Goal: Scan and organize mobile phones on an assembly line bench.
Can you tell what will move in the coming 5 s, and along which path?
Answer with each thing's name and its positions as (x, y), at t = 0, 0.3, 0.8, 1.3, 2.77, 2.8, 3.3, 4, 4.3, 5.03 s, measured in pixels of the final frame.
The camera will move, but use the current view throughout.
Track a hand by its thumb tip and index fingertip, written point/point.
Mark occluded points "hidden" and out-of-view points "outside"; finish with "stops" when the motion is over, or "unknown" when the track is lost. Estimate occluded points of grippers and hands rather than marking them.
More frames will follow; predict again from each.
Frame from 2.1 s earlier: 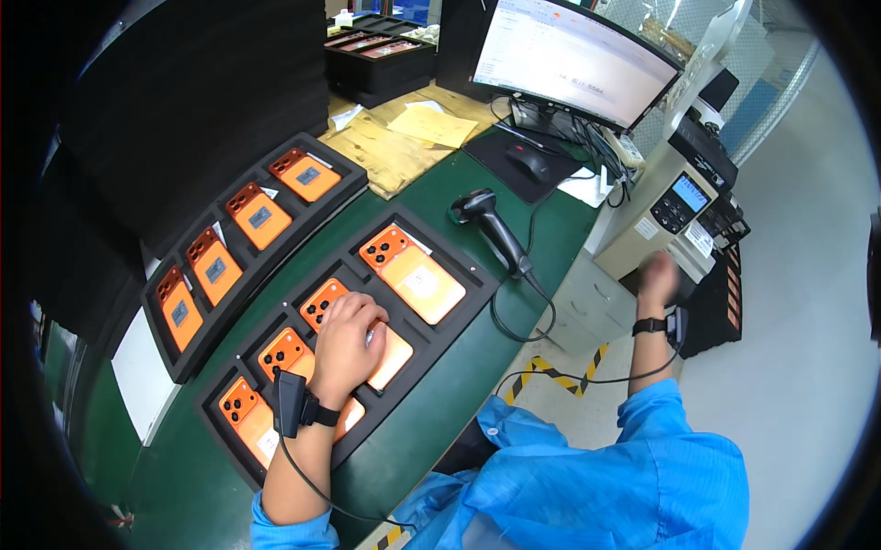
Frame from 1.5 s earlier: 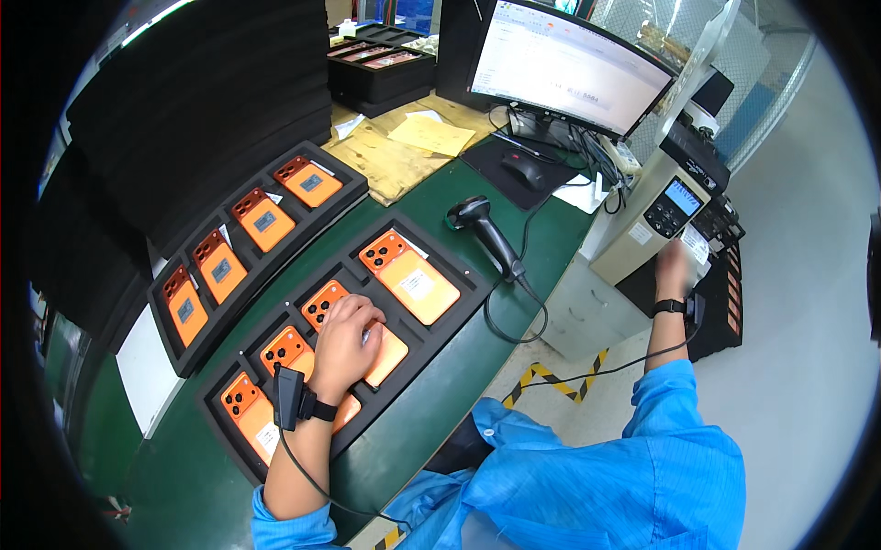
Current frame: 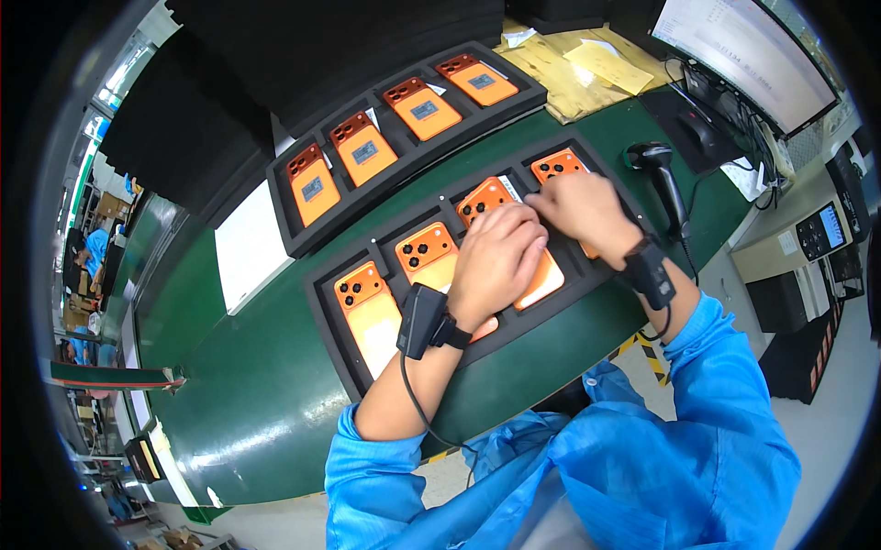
black barcode scanner: (662, 179) (662, 179) (677, 182) (506, 307) (667, 182) (666, 181) (668, 181) (669, 181) stops
left hand: (539, 244)/(539, 238) (508, 214)/(505, 187) (422, 212)/(400, 207) (421, 212)/(407, 204) (490, 278)/(486, 270) (486, 278)/(483, 272) (494, 277)/(479, 275) (498, 296)/(474, 288) (495, 298)/(476, 288) (485, 297)/(468, 286)
right hand: (537, 199)/(555, 203) (693, 172)/(702, 165) (685, 173)/(667, 181) (533, 297)/(492, 318) (680, 190)/(672, 182) (680, 190)/(672, 182) (680, 191)/(672, 182) (681, 191)/(673, 183) (680, 191)/(672, 182) (800, 280)/(798, 276)

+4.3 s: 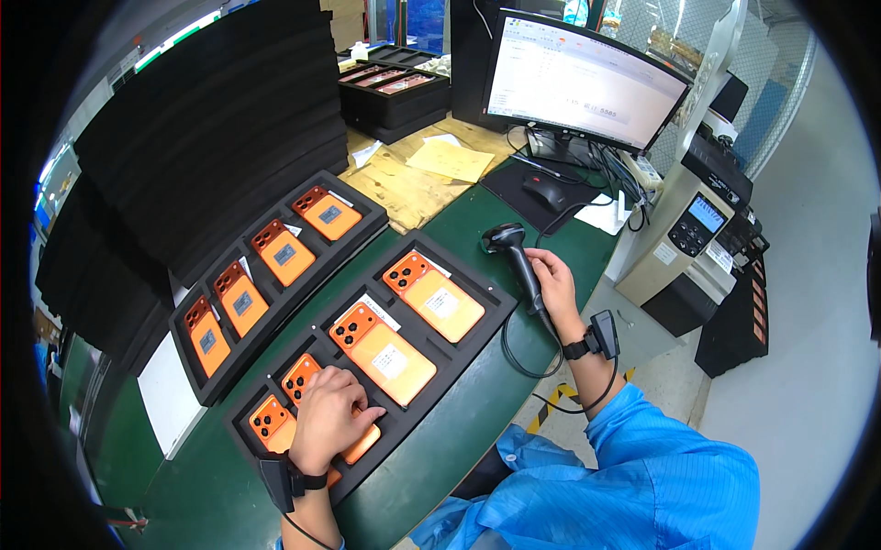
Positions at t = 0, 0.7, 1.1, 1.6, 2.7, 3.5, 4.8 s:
black barcode scanner: (518, 257) (522, 260) (522, 260) (522, 260) (522, 260) (534, 239) (370, 471)
orange phone: (330, 408) hidden hidden hidden (336, 392) (361, 388) (361, 388)
white printed label: (720, 257) (720, 257) (721, 265) (725, 276) hidden (369, 360) (369, 360)
left hand: (380, 416)/(359, 411) (371, 416)/(353, 411) (370, 413)/(352, 408) (377, 410)/(359, 406) (376, 417)/(367, 403) (265, 398)/(252, 393) (301, 432)/(315, 411)
right hand: (535, 260)/(526, 254) (695, 275)/(692, 272) (705, 254)/(699, 252) (709, 283)/(705, 290) (375, 357)/(385, 349) (544, 244)/(515, 238) (383, 486)/(366, 486)

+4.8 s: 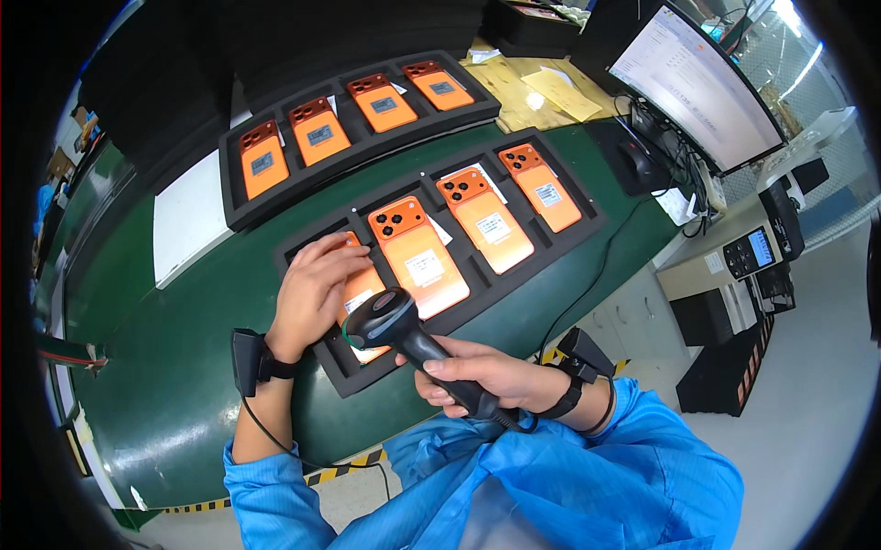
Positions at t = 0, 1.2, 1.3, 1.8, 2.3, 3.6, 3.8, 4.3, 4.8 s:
black barcode scanner: (413, 344) (614, 203) stops
left hand: (338, 285)/(363, 266) (381, 313)/(382, 296) (381, 311)/(383, 297) unknown
right hand: (427, 363)/(398, 361) (629, 212)/(618, 207) (628, 213)/(619, 206) (628, 213)/(620, 207) (628, 215)/(620, 208) (679, 253)/(672, 247) (713, 286)/(707, 286) (736, 287)/(729, 288) (735, 288)/(729, 290)

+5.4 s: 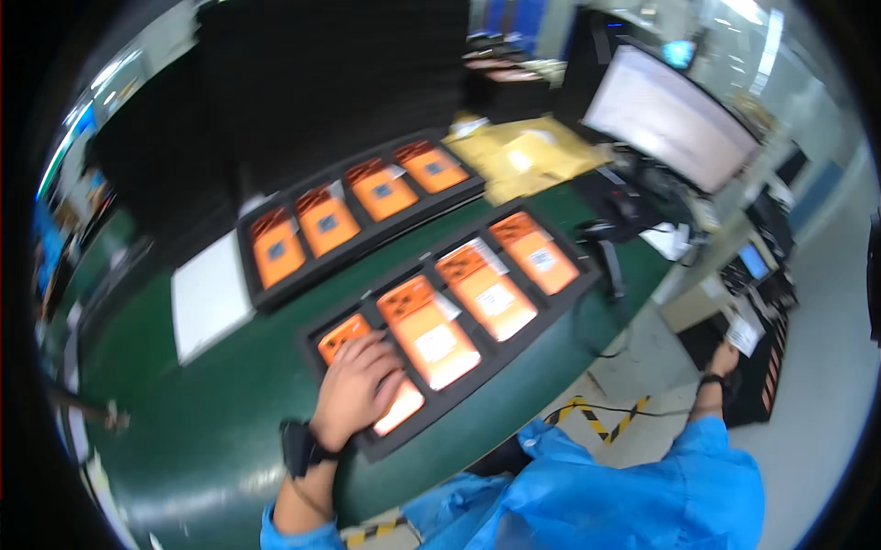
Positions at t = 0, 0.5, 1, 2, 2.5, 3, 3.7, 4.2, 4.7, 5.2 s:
black foam tray of orange phones: (454, 316) (454, 316) (454, 316) (406, 366) (388, 403) (388, 390) (395, 395) (330, 239) (362, 204) (355, 203)
orange phone: (370, 374) (365, 367) (355, 367) (266, 234) stops
white printed label: (743, 334) (520, 240) (381, 328) (275, 220) stops
left hand: (400, 376)/(398, 368) (398, 375)/(390, 369) (375, 393)/(376, 385) (353, 480)/(339, 479) (344, 533)/(332, 524) outside (304, 507)/(290, 491) (199, 357)/(192, 336) (245, 283)/(242, 277) (241, 271)/(236, 266)
right hand: (729, 335)/(727, 340) (536, 280)/(525, 284) (393, 341)/(404, 343) (483, 261)/(481, 257) (484, 293)/(482, 260) (490, 308)/(485, 267) (550, 331)/(543, 310) (530, 173)/(517, 169) (496, 158)/(488, 152) (498, 154)/(484, 154)

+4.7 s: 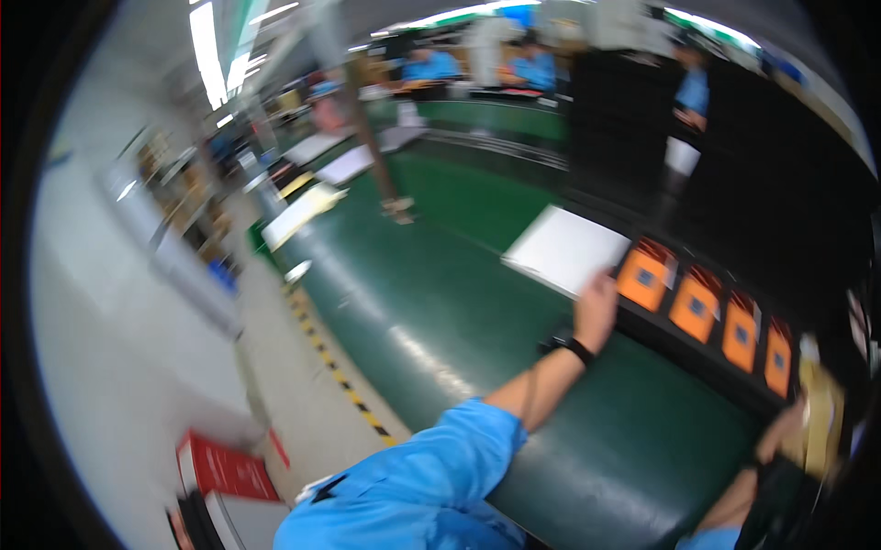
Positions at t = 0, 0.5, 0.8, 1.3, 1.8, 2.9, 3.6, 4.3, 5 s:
yellow paper sheet: (818, 430) (818, 430) (818, 430) (818, 430) (818, 430) (816, 429) (842, 381) (696, 397) (699, 325)
left hand: (601, 278)/(601, 269) (607, 268)/(606, 259) (603, 264)/(603, 257) (621, 291)/(615, 276) (612, 290)/(610, 282) (607, 279)/(607, 275) (639, 304)/(643, 279) (681, 358)/(677, 348) (669, 294)/(673, 292)
right hand: (798, 391)/(799, 379) (804, 394)/(797, 382) (800, 393)/(796, 385) (797, 389)/(795, 384) (795, 388)/(795, 378) (803, 447)/(806, 449) (823, 385)/(823, 377) (737, 390)/(746, 360) (742, 358)/(741, 342)

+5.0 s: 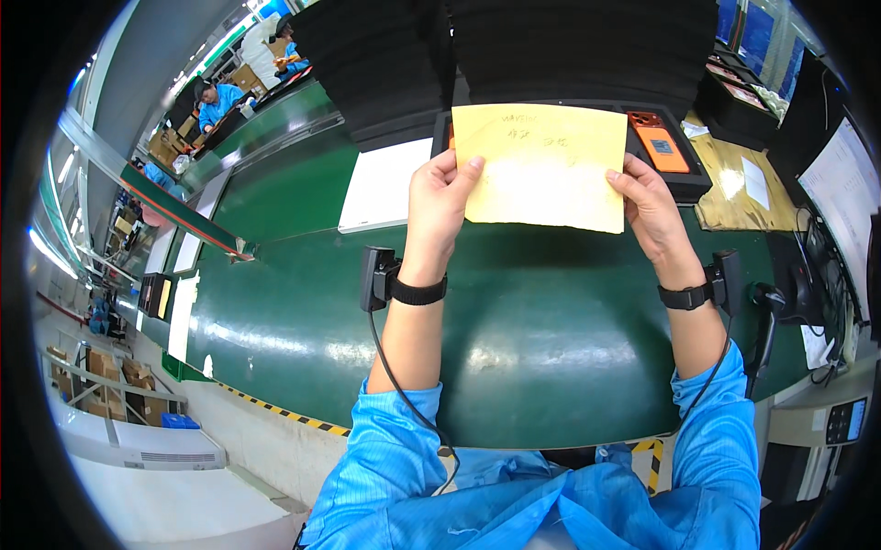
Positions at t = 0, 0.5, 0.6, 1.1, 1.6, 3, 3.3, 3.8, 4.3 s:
yellow paper sheet: (540, 166) (538, 173) (522, 177) (543, 274) (575, 457) (693, 354) (692, 356) (693, 353) (668, 282)
bunch of white papers: (816, 345) (816, 345) (816, 345) (816, 345) (816, 345) (811, 337) (805, 333) (820, 360) (690, 315)
left hand: (480, 158)/(488, 154) (555, 185)/(545, 156) (526, 171)/(516, 144) (488, 308)/(537, 271) (563, 445)/(608, 427) (688, 353)/(689, 338) (687, 356)/(688, 342) (688, 353)/(689, 338) (681, 305)/(682, 289)
right hand: (608, 169)/(599, 156) (549, 229)/(540, 208) (559, 232)/(544, 212) (560, 307)/(570, 265) (571, 464)/(575, 454) (806, 324)/(825, 343) (802, 324)/(816, 341) (817, 372)/(824, 374) (691, 338)/(701, 312)

